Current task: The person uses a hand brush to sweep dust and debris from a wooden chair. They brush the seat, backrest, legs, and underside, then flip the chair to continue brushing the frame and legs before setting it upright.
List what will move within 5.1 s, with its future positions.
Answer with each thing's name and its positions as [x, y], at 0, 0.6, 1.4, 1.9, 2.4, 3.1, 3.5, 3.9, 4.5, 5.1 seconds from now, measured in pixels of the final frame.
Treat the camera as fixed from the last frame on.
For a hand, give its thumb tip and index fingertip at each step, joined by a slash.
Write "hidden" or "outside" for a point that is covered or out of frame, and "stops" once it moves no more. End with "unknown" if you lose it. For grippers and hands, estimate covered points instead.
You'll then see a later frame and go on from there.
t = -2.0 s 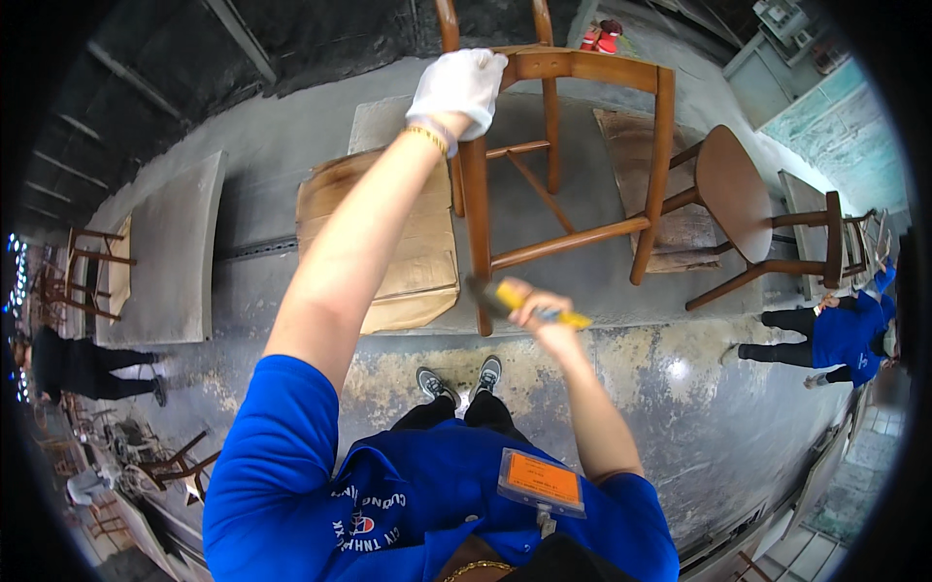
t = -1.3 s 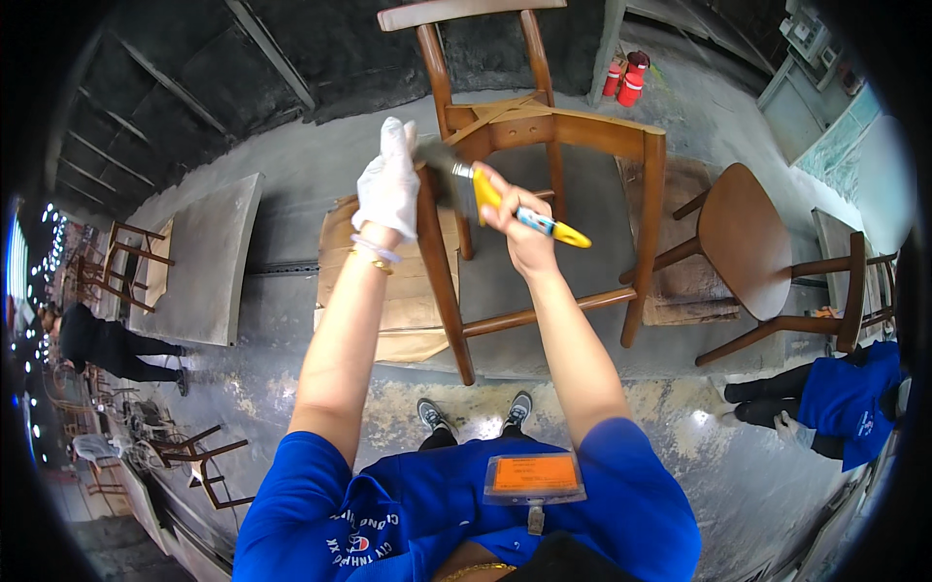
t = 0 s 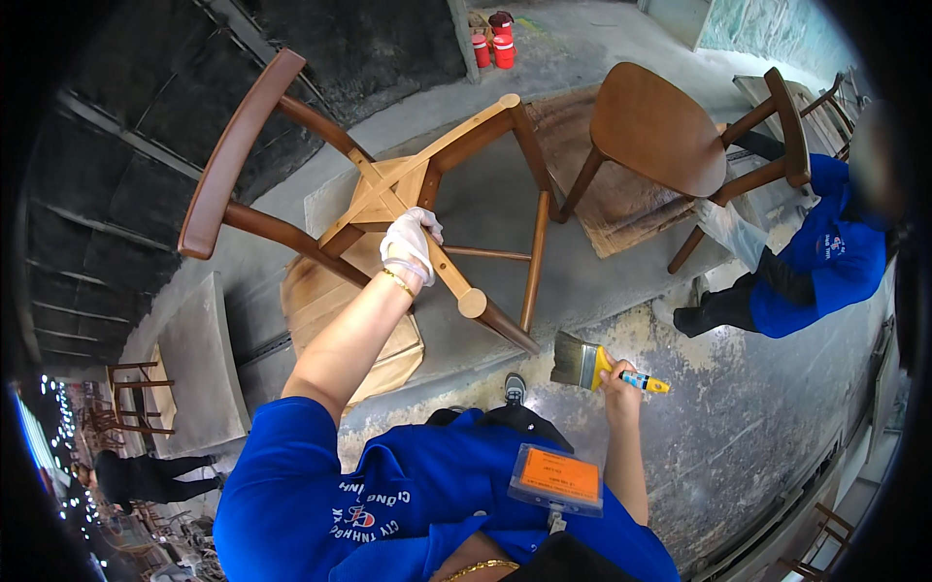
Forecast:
wooden chair frame without seat: [400, 196] [405, 188] [393, 187] [405, 165] [376, 171] [317, 195] [318, 185] [318, 181] [322, 174] [300, 185]
yellow-handled brush: [600, 368] [588, 365] [598, 427] [624, 303] [673, 369] [502, 206] [537, 306] [533, 317] [478, 202] [330, 197]
left hand: [428, 214]/[428, 219] [451, 204]/[454, 205] [298, 182]/[301, 205] [293, 136]/[309, 154] [268, 161]/[268, 170] [222, 200]/[232, 208] [219, 185]/[228, 197] [222, 168]/[228, 168] [228, 156]/[236, 152] [233, 160]/[243, 161]
right hand: [601, 374]/[614, 376] [588, 372]/[601, 374] [598, 427]/[610, 433] [624, 303]/[635, 312] [676, 372]/[686, 381] [514, 218]/[529, 225] [540, 298]/[554, 296] [533, 307]/[543, 313] [478, 206]/[495, 209] [333, 207]/[331, 211]

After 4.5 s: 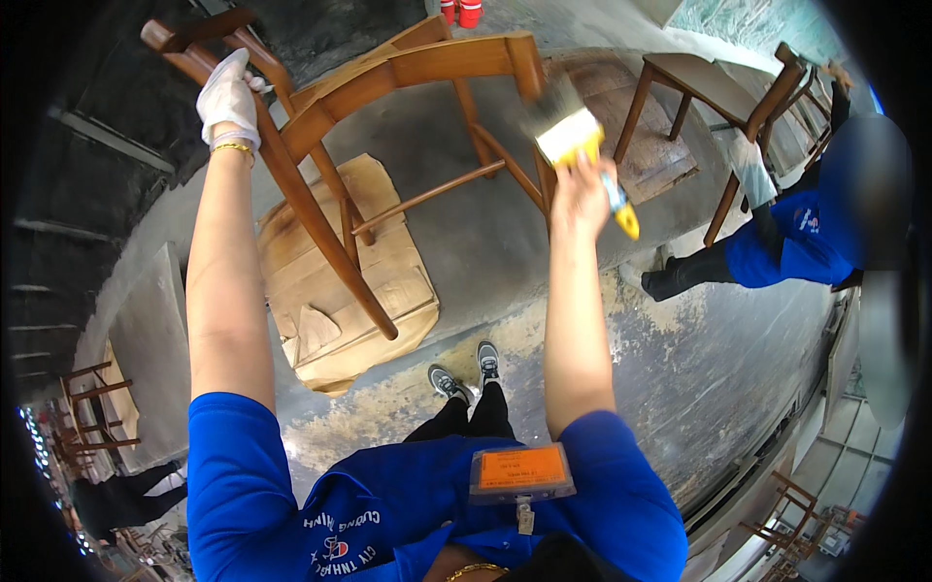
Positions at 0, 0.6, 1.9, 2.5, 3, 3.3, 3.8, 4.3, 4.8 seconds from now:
wooden chair frame without seat: [371, 95] [333, 104] [356, 105] [391, 94] [420, 89] [422, 86] [414, 100] [522, 141] [514, 86]
yellow-handled brush: [580, 153] [406, 116] [451, 226] [465, 194] [561, 173] [556, 202] [522, 238] [607, 358] [655, 299]
left hand: [243, 53]/[252, 52] [252, 57]/[264, 63] [268, 35]/[276, 36] [292, 26]/[301, 41] [316, 17]/[321, 31] [321, 20]/[331, 30] [371, 55]/[373, 64] [357, 75]/[370, 83] [240, 57]/[264, 52]
right hand: [581, 156]/[596, 163] [405, 130]/[406, 133] [441, 235]/[452, 235] [465, 205]/[462, 207] [553, 183]/[551, 181] [549, 209]/[547, 206] [512, 248]/[514, 257] [601, 361]/[602, 365] [650, 301]/[651, 302]

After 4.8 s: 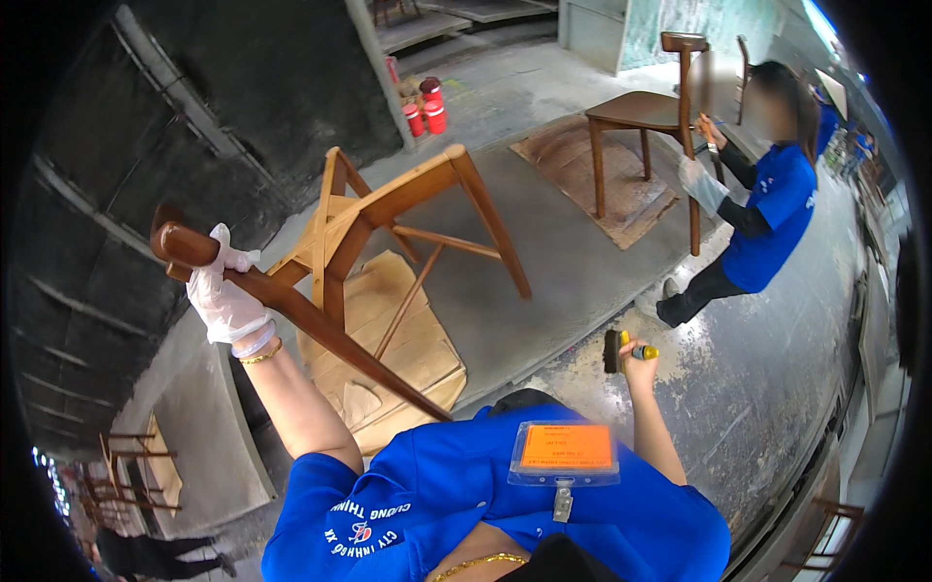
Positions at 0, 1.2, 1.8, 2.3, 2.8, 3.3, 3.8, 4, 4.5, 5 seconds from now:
wooden chair frame without seat: [342, 240] [352, 288] [329, 294] [357, 273] [371, 235] [363, 211] [347, 210] [338, 206] [309, 235] [301, 241]
yellow-handled brush: [626, 349] [337, 317] [301, 365] [506, 297] [511, 290] [488, 247] [490, 234] [518, 270] [353, 233] [438, 428]
left hand: [220, 246]/[230, 241] [383, 323]/[377, 307] [319, 435]/[315, 435] [336, 266]/[334, 263] [263, 216]/[276, 214] [253, 159]/[256, 162] [250, 156]/[254, 157] [252, 158]/[257, 157] [257, 149]/[263, 154] [261, 152]/[271, 155]
right hand: [622, 352]/[622, 353] [342, 336]/[346, 341] [302, 380]/[316, 387] [505, 289]/[517, 290] [514, 290]/[526, 289] [488, 258]/[501, 260] [487, 238]/[499, 238] [521, 271]/[530, 267] [355, 252]/[364, 257] [443, 436]/[437, 439]

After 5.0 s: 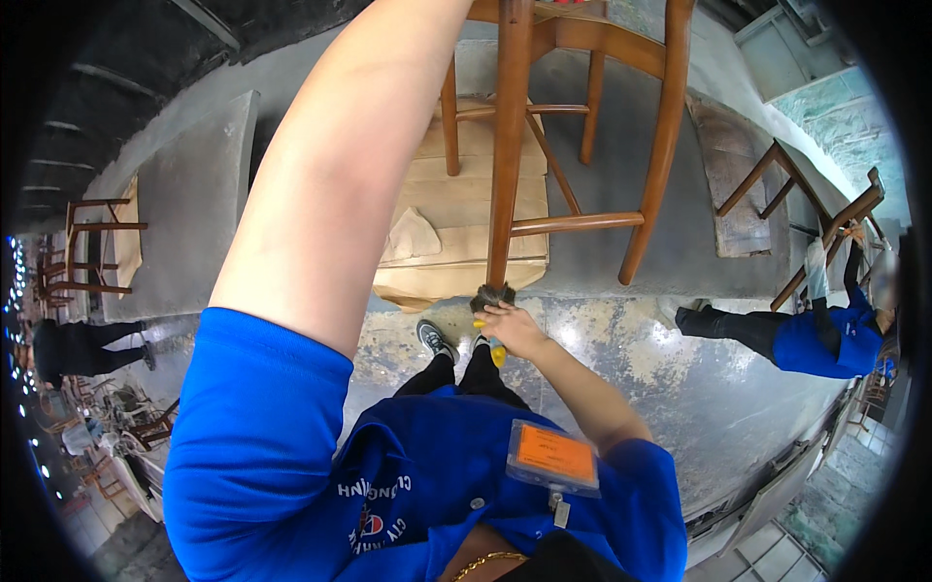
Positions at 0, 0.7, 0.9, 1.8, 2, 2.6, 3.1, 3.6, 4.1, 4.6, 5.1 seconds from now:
wooden chair frame without seat: [568, 44] [580, 74] [585, 85] [588, 83] [616, 78] [652, 49] [634, 40] [612, 46] [611, 41] [640, 25] [635, 33]
yellow-handled brush: [492, 320] [638, 229] [546, 268] [629, 288] [631, 306] [676, 221] outside outside outside [522, 266] [668, 125]
right hand: [494, 332]/[485, 331] [627, 242]/[625, 246] [540, 274]/[551, 287] [623, 292]/[626, 302] [640, 295]/[644, 302] [670, 215]/[678, 225] outside outside outside [521, 289]/[516, 287] [646, 126]/[659, 138]

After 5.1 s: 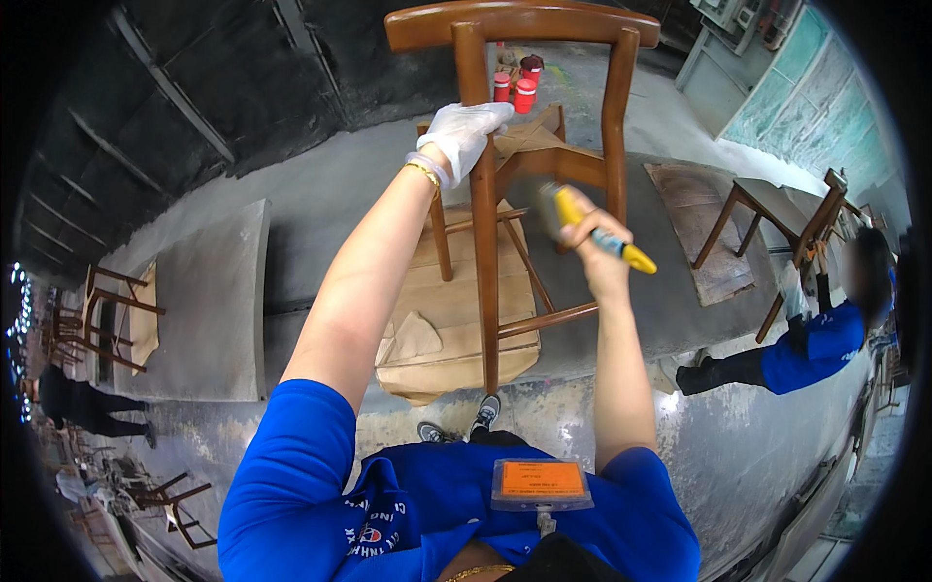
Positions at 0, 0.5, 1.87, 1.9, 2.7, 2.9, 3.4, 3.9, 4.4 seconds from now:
wooden chair frame without seat: [532, 160] [522, 159] [550, 166] [548, 164] [547, 151] [546, 154] [556, 173] [558, 179] [563, 180]
yellow-handled brush: [580, 223] [544, 183] [639, 350] [636, 343] [511, 221] [515, 239] [561, 243] [574, 296] [549, 302]
left hand: [511, 117]/[507, 121] [505, 105]/[503, 113] [506, 116]/[494, 121] [508, 116]/[496, 121] [508, 128]/[507, 137] [515, 119]/[508, 139] [521, 115]/[520, 127] [532, 117]/[525, 125] [536, 116]/[529, 124]
right hand: [562, 229]/[573, 237] [541, 198]/[540, 202] [632, 341]/[638, 349] [629, 341]/[635, 350] [508, 220]/[507, 221] [515, 245]/[516, 244] [571, 254]/[572, 253] [570, 296]/[571, 291] [545, 307]/[544, 300]

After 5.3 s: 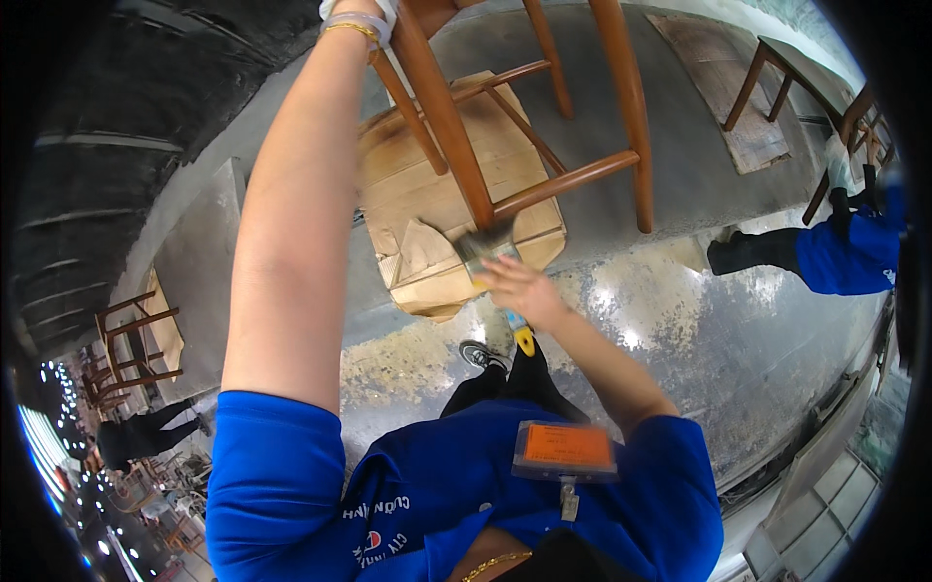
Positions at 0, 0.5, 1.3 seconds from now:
wooden chair frame without seat: [473, 44] [548, 30] [623, 70]
yellow-handled brush: [504, 284] [595, 337] hidden
left hand: outside outside/[479, 19] [573, 82]/[555, 94]
right hand: [497, 297]/[500, 296] [588, 342]/[588, 334] [610, 370]/[613, 376]

